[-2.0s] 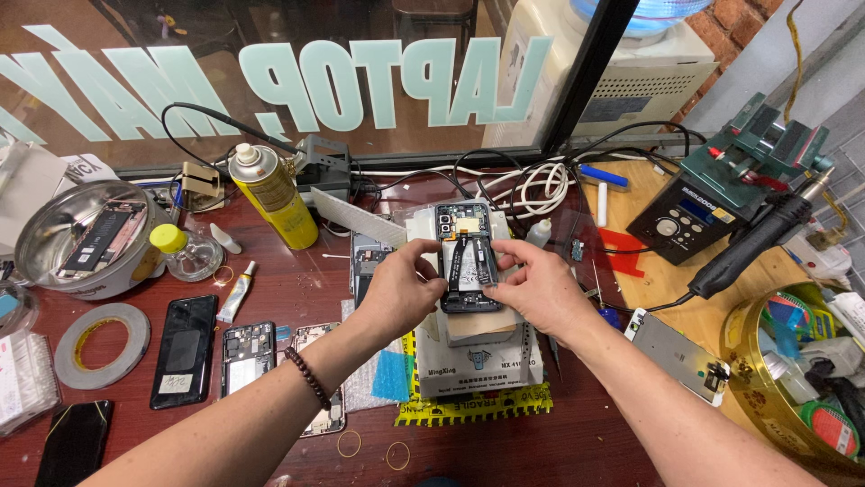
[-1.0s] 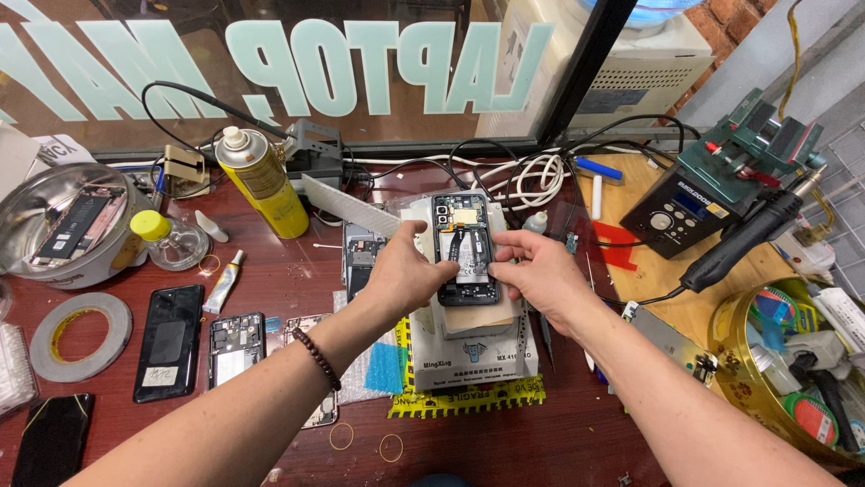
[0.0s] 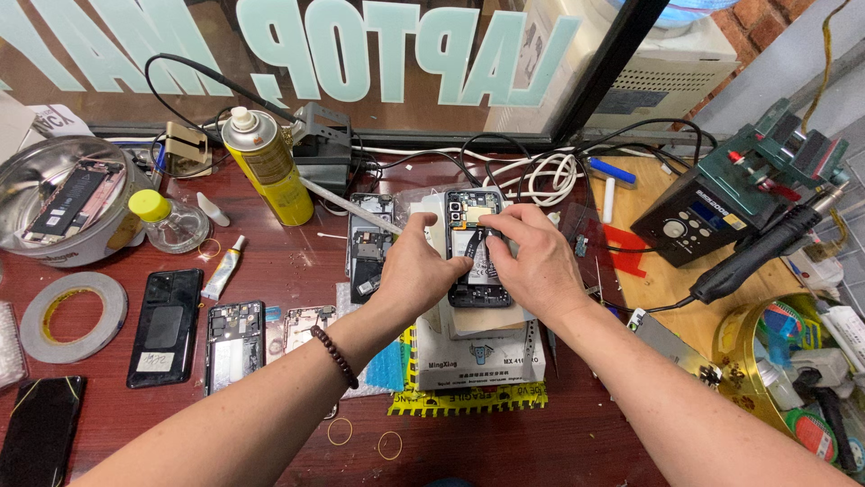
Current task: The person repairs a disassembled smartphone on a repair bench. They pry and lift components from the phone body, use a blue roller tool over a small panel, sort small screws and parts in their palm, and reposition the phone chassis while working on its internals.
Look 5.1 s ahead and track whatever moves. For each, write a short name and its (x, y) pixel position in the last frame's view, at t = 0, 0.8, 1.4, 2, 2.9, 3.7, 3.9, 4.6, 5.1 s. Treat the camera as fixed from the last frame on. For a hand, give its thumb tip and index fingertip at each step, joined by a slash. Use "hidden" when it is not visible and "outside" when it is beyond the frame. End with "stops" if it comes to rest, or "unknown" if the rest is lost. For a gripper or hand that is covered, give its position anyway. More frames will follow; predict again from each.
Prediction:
left hand: (467, 266)/(429, 218) (473, 252)/(428, 217) (475, 253)/(432, 219) (474, 253)/(432, 217) (450, 221)/(438, 231) (446, 223)/(435, 233) (447, 222)/(434, 232) (448, 224)/(434, 231) (461, 229)/(438, 233)

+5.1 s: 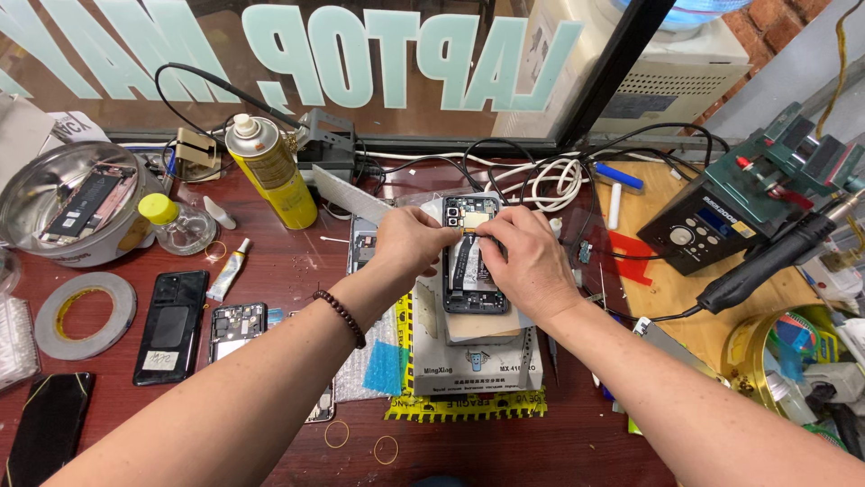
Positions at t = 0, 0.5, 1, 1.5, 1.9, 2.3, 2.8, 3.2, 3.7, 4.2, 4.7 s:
left hand: (460, 234)/(438, 237) (463, 232)/(439, 238) (458, 235)/(438, 234) (462, 236)/(439, 232) (461, 230)/(441, 231) (472, 233)/(442, 238) (475, 234)/(429, 221) (478, 230)/(431, 224) (468, 225)/(444, 239) (441, 257)/(437, 262) (444, 263)/(445, 269)
right hand: (483, 243)/(482, 233) (482, 246)/(465, 229) (482, 249)/(465, 233) (485, 233)/(481, 216) (501, 210)/(500, 204) (502, 236)/(503, 236) (495, 229)/(504, 233) (495, 229)/(503, 231) (491, 221)/(505, 229) (505, 251)/(507, 251) (505, 264)/(499, 258)

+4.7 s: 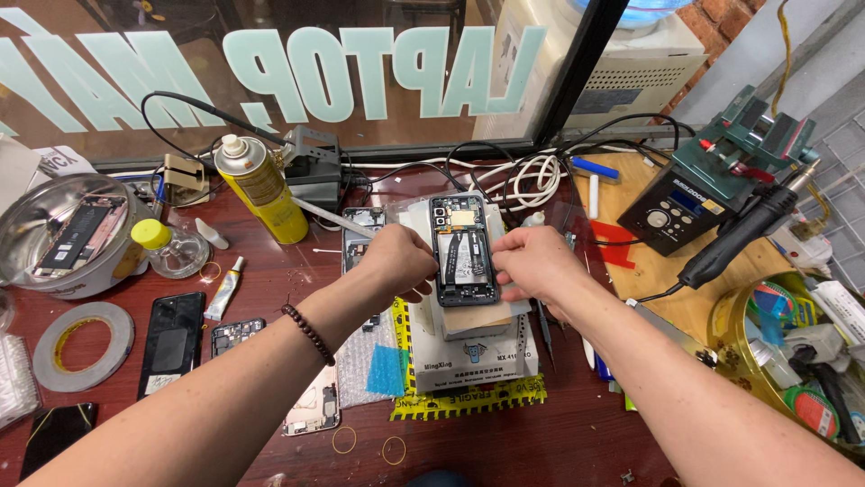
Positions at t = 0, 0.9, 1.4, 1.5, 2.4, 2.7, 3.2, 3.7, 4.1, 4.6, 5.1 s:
small phone circuit board: (570, 241) (566, 240) (564, 238) (566, 230) (475, 288) stops
left hand: (435, 263)/(436, 269) (544, 246)/(537, 250) (516, 228)/(512, 234) (503, 228)/(499, 232) (456, 286)/(452, 286) (469, 301)/(459, 293) (457, 291)/(451, 289) stops
right hand: (494, 259)/(488, 253) (562, 250)/(575, 250) (565, 250)/(578, 241) (562, 239)/(575, 228) (494, 303)/(495, 284) (495, 304)/(493, 291) (493, 298)/(491, 287) (487, 288)/(490, 273) (487, 285)/(488, 274) stops

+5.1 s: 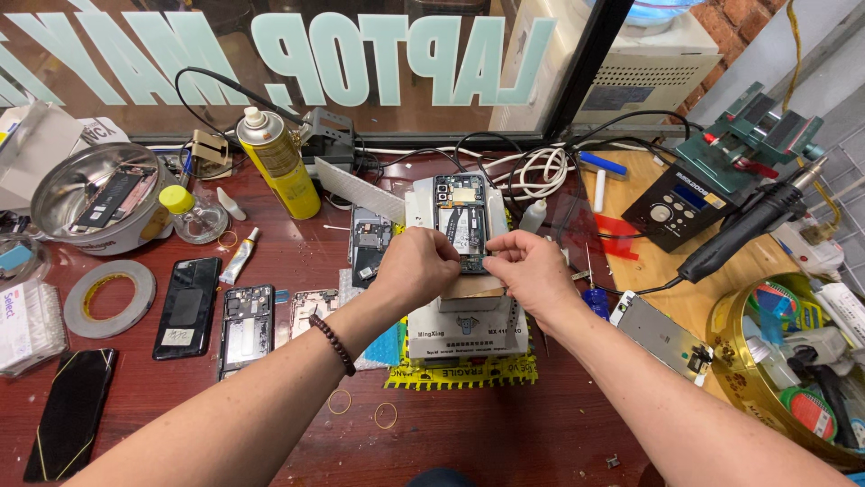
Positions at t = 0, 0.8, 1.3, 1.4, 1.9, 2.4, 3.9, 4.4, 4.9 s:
small phone circuit board: (473, 264) (485, 243) (471, 219) (470, 218) (451, 212) (459, 212) hidden hidden hidden
left hand: (453, 265)/(453, 264) (452, 248)/(453, 234) (460, 227)/(452, 217) (459, 229)/(451, 220) (440, 212)/(433, 211) (444, 205)/(443, 209) (218, 274)/(221, 276) (123, 283)/(123, 285) outside
right hand: (485, 261)/(485, 252) (501, 238)/(504, 230) (485, 229)/(488, 221) (482, 231)/(486, 221) (459, 218)/(464, 208) (473, 208)/(476, 198) (241, 257)/(247, 256) (121, 284)/(121, 287) outside

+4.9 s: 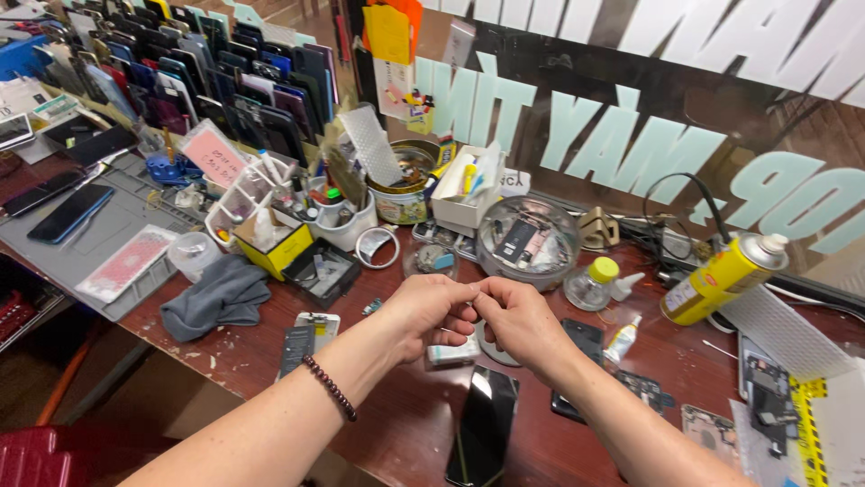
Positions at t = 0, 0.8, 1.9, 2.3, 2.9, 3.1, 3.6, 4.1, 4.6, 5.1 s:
small clear vial: hidden hidden (236, 214) (191, 160) (198, 129) (201, 115) (211, 131) (197, 123) (210, 101) (205, 90)
round gray vial cap: hidden hidden hidden hidden hidden (205, 117) (218, 155) (211, 131) (225, 112) (217, 106)
bunch of tiny black phone parts: hidden hidden hidden hidden hidden (201, 114) (212, 131) (192, 127) (203, 122) (202, 130)
left hand: (475, 288)/(466, 299) (253, 234)/(252, 243) (233, 220)/(239, 211) (193, 165)/(203, 152) (205, 139)/(211, 127) (194, 122)/(210, 106) (199, 134)/(215, 120) (223, 107)/(258, 106) (198, 79)/(228, 72) (202, 90)/(224, 83)
right hand: (473, 294)/(465, 307) (252, 238)/(249, 244) (223, 187)/(226, 192) (188, 154)/(207, 166) (189, 118)/(211, 125) (206, 99)/(217, 111) (240, 123)/(212, 133) (192, 116)/(212, 119) (206, 96)/(225, 94) (199, 94)/(217, 82)

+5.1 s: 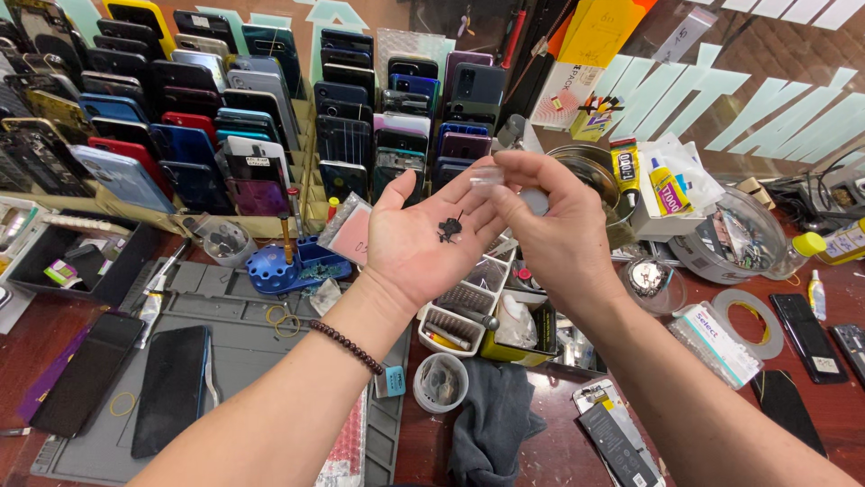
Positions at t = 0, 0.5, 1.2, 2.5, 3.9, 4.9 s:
small clear vial: (487, 179) (455, 197) (473, 195) (462, 192) (453, 210) (450, 221)
round gray vial cap: (534, 203) (505, 216) (520, 219) (511, 211) (500, 216) (500, 228)
bunch of tiny black phone parts: (450, 229) (437, 229) (435, 227) (433, 222) (437, 226) (440, 229)
left hand: (411, 167)/(492, 158) (407, 169)/(484, 162) (404, 169)/(485, 160) (412, 158)/(487, 153) (404, 177)/(473, 185) (408, 173)/(481, 166)
right hand: (495, 189)/(494, 162) (468, 213)/(468, 180) (486, 207)/(480, 179) (468, 205)/(466, 172) (467, 210)/(466, 190) (462, 223)/(455, 194)

